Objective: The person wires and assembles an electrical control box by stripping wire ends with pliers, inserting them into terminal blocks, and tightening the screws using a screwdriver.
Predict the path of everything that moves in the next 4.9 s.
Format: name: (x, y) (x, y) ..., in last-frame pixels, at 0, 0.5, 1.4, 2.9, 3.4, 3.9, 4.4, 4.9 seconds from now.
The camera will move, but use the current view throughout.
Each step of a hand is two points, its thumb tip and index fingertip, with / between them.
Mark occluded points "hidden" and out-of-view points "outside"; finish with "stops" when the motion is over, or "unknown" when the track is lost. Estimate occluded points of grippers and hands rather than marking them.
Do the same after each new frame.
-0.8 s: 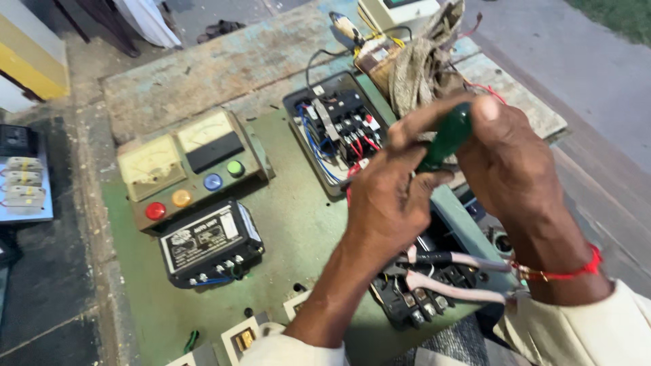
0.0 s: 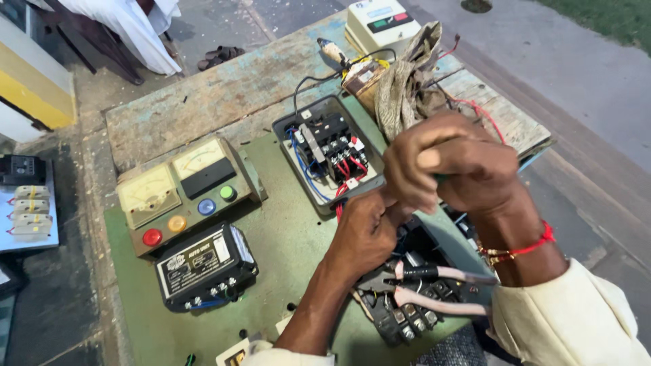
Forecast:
green-handled screwdriver with yellow shaft: (427, 187) (430, 184) hidden (395, 195) (404, 190) (384, 191) (389, 206) (415, 175)
left hand: (406, 205)/(418, 200) (404, 212)/(415, 204) (388, 205)/(399, 190) (389, 212)/(393, 209) (365, 206)/(373, 186) (345, 224)/(354, 194) (328, 225)/(334, 169) (339, 224)/(327, 166)
right hand: (438, 143)/(440, 181) (438, 131)/(441, 181) (403, 116)/(397, 152) (414, 112)/(421, 160) (445, 88)/(448, 147) (410, 119)/(430, 158) (429, 115)/(414, 149) (396, 127)/(400, 126)

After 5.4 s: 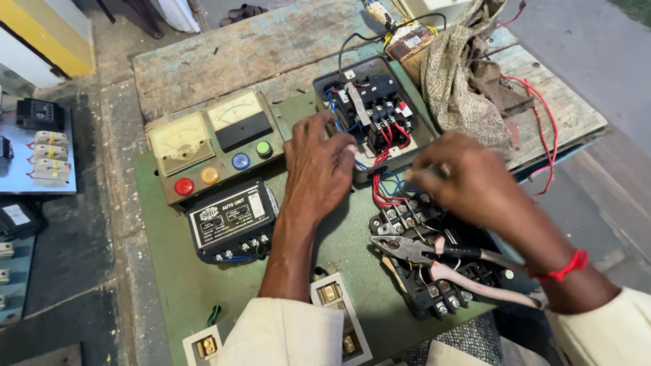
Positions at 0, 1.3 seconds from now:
right hand: (415, 177)/(418, 168) (386, 183)/(390, 186)

